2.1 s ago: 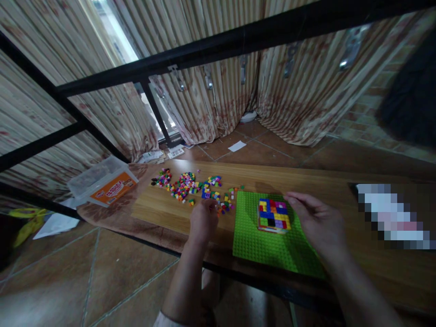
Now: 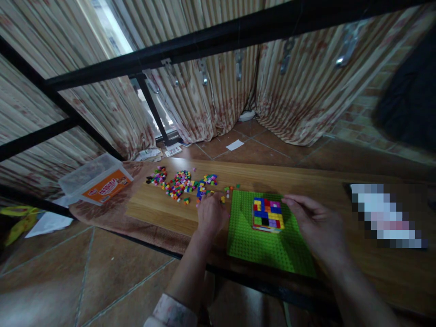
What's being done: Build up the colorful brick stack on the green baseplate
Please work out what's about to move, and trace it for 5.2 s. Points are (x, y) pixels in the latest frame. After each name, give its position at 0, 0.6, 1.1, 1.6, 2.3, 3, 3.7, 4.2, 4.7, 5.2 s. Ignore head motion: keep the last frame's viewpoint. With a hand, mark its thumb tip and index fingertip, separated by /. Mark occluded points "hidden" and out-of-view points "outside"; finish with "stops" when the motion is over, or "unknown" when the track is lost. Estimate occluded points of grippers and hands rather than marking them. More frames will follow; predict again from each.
left hand: (220, 203)/(224, 200) (222, 196)/(226, 194) (250, 206)/(255, 204) (251, 202)/(257, 204) (252, 203)/(253, 201) (254, 204)/(255, 200) (255, 204)/(256, 201) (217, 199)/(220, 197) (194, 206)/(199, 201) (182, 198)/(186, 191)
right hand: (287, 201)/(283, 198) (289, 201)/(284, 198) (285, 202)/(279, 199) (282, 204)/(275, 201) (281, 203)/(274, 201) (267, 213)/(260, 206) (265, 213)/(259, 208) (274, 208)/(267, 201) (276, 207)/(271, 202) (276, 207)/(272, 202)

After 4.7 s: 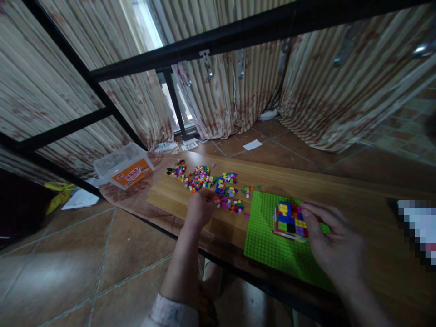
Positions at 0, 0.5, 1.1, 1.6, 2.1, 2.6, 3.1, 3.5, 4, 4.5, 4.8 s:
blue brick: hidden hidden hidden (257, 205) (271, 218) (281, 218) (282, 222) (300, 222) (250, 231) (247, 220) hidden
lime green brick: hidden hidden hidden (262, 204) (273, 212) (288, 222) hidden hidden hidden hidden (244, 231)
lime green brick: hidden hidden hidden (253, 206) (264, 216) (274, 214) (275, 219) (236, 203) hidden hidden hidden
left hand: (213, 201)/(217, 197) (201, 192)/(205, 185) (207, 189)/(208, 185) (258, 210)/(261, 205) (282, 227)/(275, 218) (286, 223)/(283, 211) (290, 230)/(283, 221) (240, 212)/(241, 211) (229, 202)/(229, 198) (253, 226)/(249, 224) (234, 208)/(230, 208)
right hand: (306, 213)/(300, 207) (307, 213)/(301, 207) (309, 212)/(303, 206) (284, 214)/(279, 205) (283, 222)/(281, 217) (294, 217)/(285, 219) (285, 221)/(280, 227) (303, 221)/(297, 224) (255, 228)/(251, 237) (253, 217)/(246, 228) (242, 220)/(242, 218)

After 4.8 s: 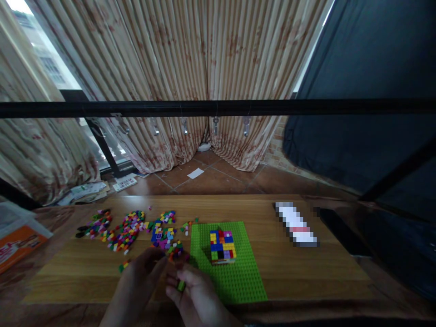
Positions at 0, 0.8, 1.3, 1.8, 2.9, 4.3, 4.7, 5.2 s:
blue brick: hidden hidden (195, 248) (214, 243) (215, 238) (216, 243) stops
left hand: (170, 259)/(167, 260) (158, 257)/(158, 253) (194, 251)/(193, 249) (213, 247)/(217, 243) (216, 245)/(215, 241) (178, 234)/(183, 232) (170, 251)/(175, 247) (171, 258)/(178, 254)
right hand: (177, 272)/(179, 269) (170, 258)/(168, 247) (221, 247)/(214, 244) (237, 236)/(236, 230) (221, 239)/(221, 230) (247, 223)/(240, 226) (246, 228)/(241, 228) (245, 229)/(242, 228)

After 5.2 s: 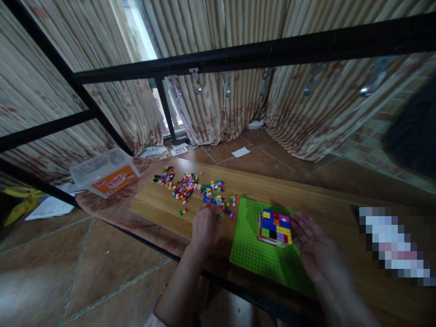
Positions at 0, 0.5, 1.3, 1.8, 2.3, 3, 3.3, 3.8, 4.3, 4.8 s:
small lime green brick: hidden (264, 223) (287, 216) (278, 213) (277, 214) (276, 220) (276, 220) (276, 220) (276, 220) hidden
small magenta brick: hidden hidden hidden hidden hidden (232, 215) (232, 215) (239, 215) (249, 216) (274, 228)
left hand: (217, 217)/(223, 217) (267, 225)/(266, 221) (271, 224)/(271, 216) (259, 221)/(259, 215) (262, 224)/(266, 220) (225, 214)/(231, 213) (226, 216)/(234, 216) (232, 216)/(235, 219) (253, 216)/(254, 217) (276, 230)/(277, 229)
right hand: (305, 219)/(300, 217) (277, 230)/(274, 224) (291, 220)/(285, 217) (282, 213)/(275, 212) (279, 213)/(275, 212) (289, 212)/(286, 207) (294, 211)/(289, 208) (294, 213)/(290, 211) (289, 218)/(284, 212) (278, 230)/(270, 226)

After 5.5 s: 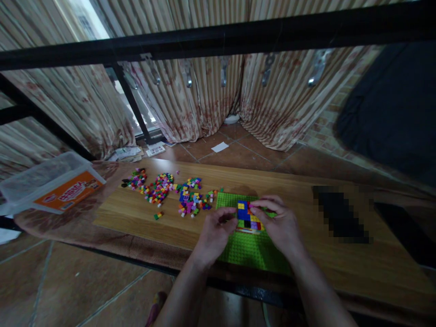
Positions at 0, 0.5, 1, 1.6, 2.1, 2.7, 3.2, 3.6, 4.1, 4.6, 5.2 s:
small light pink brick: hidden hidden hidden (236, 215) (240, 215) (251, 210) stops
left hand: (239, 220)/(239, 212) (240, 222)/(241, 215) (240, 222)/(240, 215) (242, 218)/(238, 208) (243, 218)/(241, 209) (235, 218)/(238, 211) (237, 220)/(241, 214) (237, 221)/(243, 215) (221, 215)/(225, 210) (205, 214)/(211, 207) (204, 210)/(209, 209)
right hand: (253, 208)/(250, 206) (250, 207)/(249, 207) (250, 206)/(248, 208) (249, 214)/(244, 210) (243, 218)/(239, 217) (252, 210)/(252, 208) (249, 209)/(251, 208) (248, 208)/(254, 205) (248, 208)/(254, 206) (262, 204)/(264, 202) (263, 203)/(265, 201)

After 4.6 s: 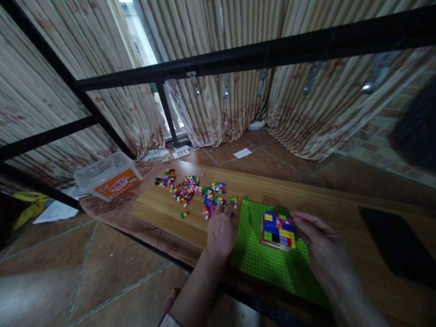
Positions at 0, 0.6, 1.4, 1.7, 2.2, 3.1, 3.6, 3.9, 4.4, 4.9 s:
small teal green brick: hidden hidden (270, 223) (275, 225) (301, 217) (280, 217) (279, 217) (279, 217) stops
left hand: (228, 219)/(234, 213) (228, 215)/(232, 214) (269, 222)/(268, 218) (274, 226)/(274, 226) (269, 221)/(270, 223) (262, 218)/(259, 217) (262, 219)/(260, 218) (262, 219)/(259, 218) (266, 221)/(263, 221) (267, 224)/(264, 218)
right hand: (294, 217)/(296, 215) (296, 217)/(297, 215) (279, 227)/(272, 218) (278, 230)/(271, 222) (299, 219)/(295, 217) (282, 216)/(283, 216) (281, 216)/(282, 218) (279, 215)/(281, 210) (278, 215)/(280, 213) (297, 208)/(294, 207)

